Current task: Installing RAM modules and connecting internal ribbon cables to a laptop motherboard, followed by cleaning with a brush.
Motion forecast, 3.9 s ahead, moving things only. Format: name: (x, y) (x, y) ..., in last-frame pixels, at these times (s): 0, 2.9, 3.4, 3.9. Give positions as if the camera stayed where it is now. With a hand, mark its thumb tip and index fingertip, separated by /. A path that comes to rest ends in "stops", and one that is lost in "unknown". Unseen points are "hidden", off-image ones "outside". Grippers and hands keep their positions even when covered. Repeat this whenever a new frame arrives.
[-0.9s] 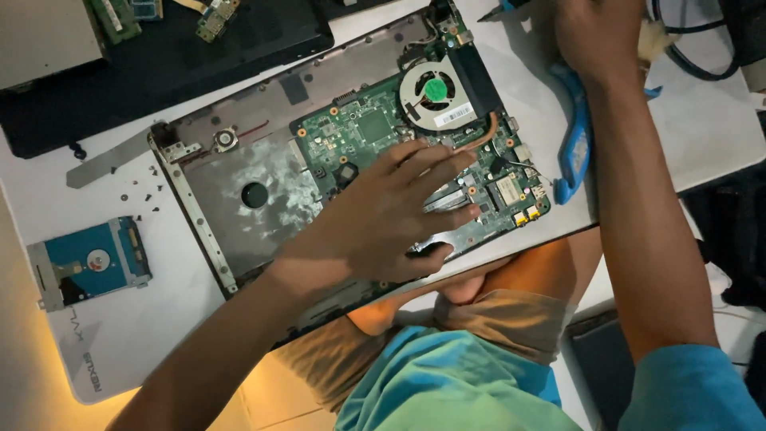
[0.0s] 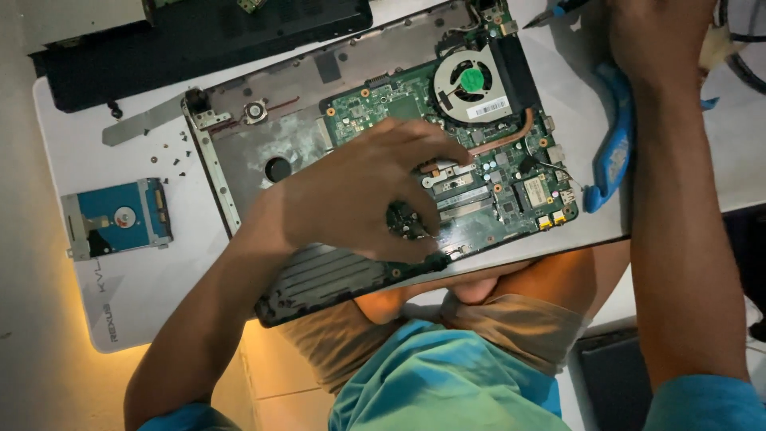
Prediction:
open laptop chassis with green motherboard: (385, 162) (361, 173) (392, 151) (387, 149)
left hand: (418, 248)/(428, 237) (255, 130)/(243, 114) (283, 97)/(277, 86) (535, 173)/(583, 158)
right hand: outside/(584, 9) outside unknown

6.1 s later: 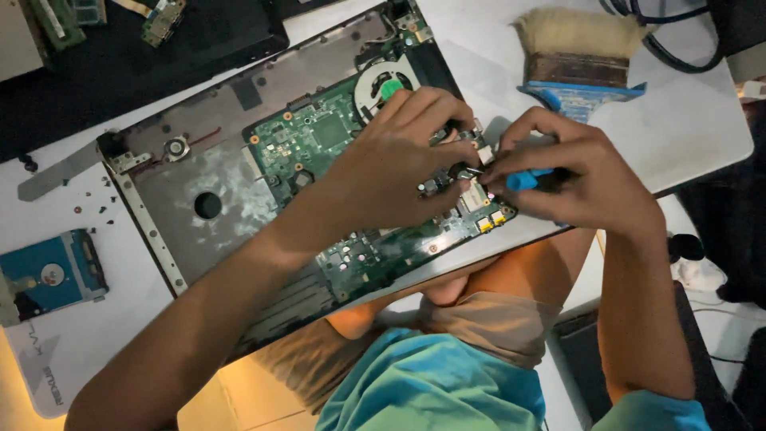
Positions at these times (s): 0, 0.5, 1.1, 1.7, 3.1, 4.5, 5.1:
blue and black screwdriver: (539, 180) (543, 177) (525, 199) (530, 191) (522, 189) (518, 181) (520, 180)
left hand: (461, 182)/(463, 164) (459, 184)/(469, 168) (460, 182)/(464, 171) (460, 187)/(466, 172) (464, 197)/(477, 188) (461, 192)/(460, 192) (464, 197)/(473, 188)

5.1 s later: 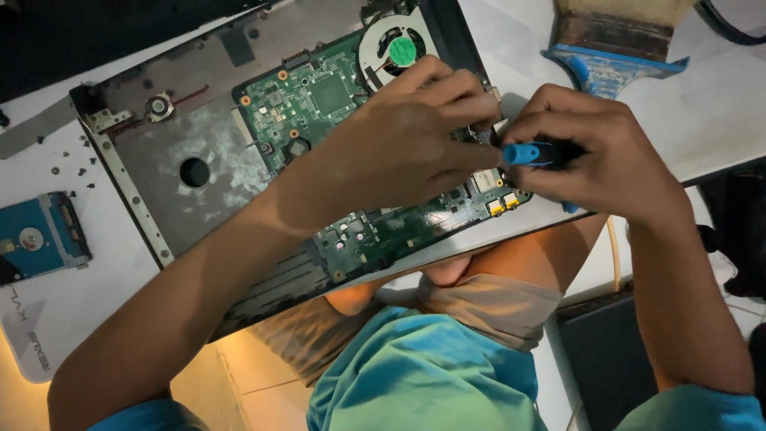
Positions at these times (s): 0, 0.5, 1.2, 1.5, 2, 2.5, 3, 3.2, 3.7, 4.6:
blue and black screwdriver: (539, 153) (540, 155) (542, 161) (539, 164) (537, 164) (538, 160) (539, 163) (540, 164) (552, 156) (565, 176)
left hand: (475, 170)/(486, 160) (477, 160)/(484, 156) (486, 164)/(484, 159) (490, 161)/(490, 158) (475, 158)/(483, 153) (482, 164)/(480, 159) (482, 168)/(498, 155) (482, 164)/(499, 153) (487, 164)/(496, 149) (476, 156)/(483, 130)
right hand: (516, 179)/(508, 148) (512, 177)/(509, 146) (522, 178)/(514, 149) (524, 175)/(511, 148) (532, 177)/(508, 150) (518, 180)/(510, 152) (516, 180)/(509, 151) (518, 179)/(509, 151) (527, 174)/(522, 148) (530, 195)/(499, 164)

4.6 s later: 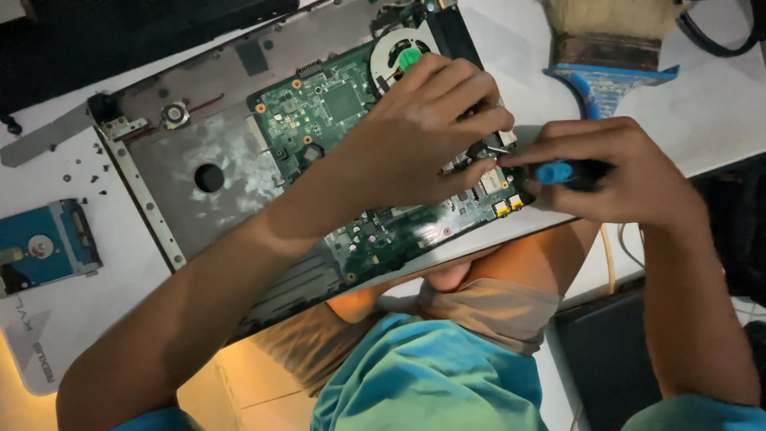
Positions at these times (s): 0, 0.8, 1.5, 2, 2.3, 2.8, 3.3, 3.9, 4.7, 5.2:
blue and black screwdriver: (572, 172) (569, 158) (558, 161) (545, 162) (543, 155) (523, 161) (528, 152) (530, 153) (511, 171) (523, 161)
left hand: (488, 153)/(495, 127) (460, 165)/(501, 135) (457, 153)/(479, 143) (479, 167)/(490, 164) (499, 164)/(493, 149) (481, 167)/(484, 155) (489, 161)/(485, 156) (485, 157)/(489, 149) (479, 183)/(474, 167) (470, 182)/(475, 171)
right hand: (538, 192)/(508, 162) (529, 189)/(514, 170) (516, 185)/(513, 161) (525, 182)/(514, 153) (517, 177)/(510, 149) (507, 175)/(506, 158) (509, 177)/(501, 154) (510, 167)/(501, 148) (527, 173)/(501, 145) (516, 167)/(501, 146)

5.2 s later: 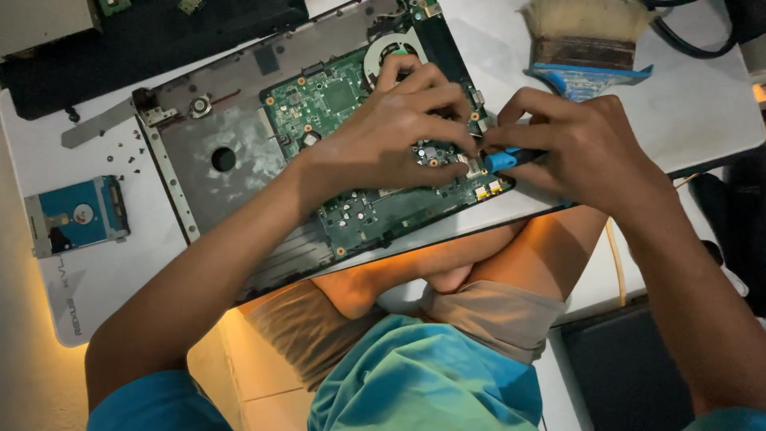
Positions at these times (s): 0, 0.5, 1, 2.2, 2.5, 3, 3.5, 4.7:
open laptop chassis with green motherboard: (323, 146) (323, 146) (323, 146) (323, 146) (323, 146) (323, 146) (323, 146) (316, 177)
blue and black screwdriver: (515, 157) (522, 151) (527, 151) (530, 153) (523, 155) (512, 163) (528, 161) (524, 163)
left hand: (460, 168)/(465, 158) (460, 164)/(468, 151) (464, 165)/(465, 148) (464, 162)/(472, 150) (465, 161)/(477, 150) (466, 163)/(486, 150) (468, 166)/(475, 157) (288, 140)/(256, 86)
right hand: (509, 163)/(494, 142) (507, 169)/(491, 139) (504, 171)/(495, 139) (514, 172)/(502, 144) (506, 176)/(494, 140) (495, 177)/(497, 137) (521, 173)/(504, 147) (478, 207)/(513, 106)

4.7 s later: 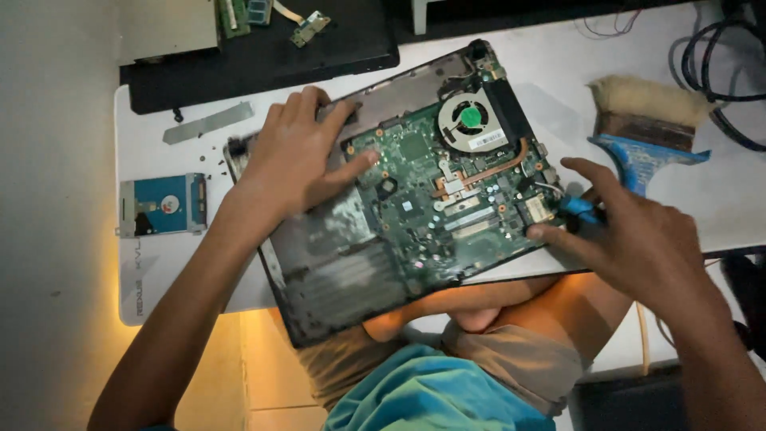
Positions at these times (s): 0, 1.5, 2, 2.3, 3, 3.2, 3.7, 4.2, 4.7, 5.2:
open laptop chassis with green motherboard: (393, 192) (364, 219) stops
blue and black screwdriver: (583, 210) (433, 51) (471, 50) (461, 50) (498, 12) (491, 1) (496, 35) (478, 83) (485, 111) (474, 118)
left hand: (372, 155)/(349, 103) (384, 68)/(386, 57) (403, 79)/(413, 73) (404, 85)/(409, 77) (410, 81)/(409, 78) (412, 81)/(411, 81) (412, 86)/(408, 82) (407, 85)/(404, 81) (408, 87)/(406, 82) (409, 91)/(409, 85)
right hand: (534, 244)/(576, 158) (421, 74)/(413, 63) (460, 85)/(443, 60) (448, 77)/(424, 54) (473, 47)/(435, 34) outside/(446, 12) (440, 73)/(441, 61) (472, 101)/(446, 87) (464, 124)/(447, 104) (455, 119)/(438, 103)

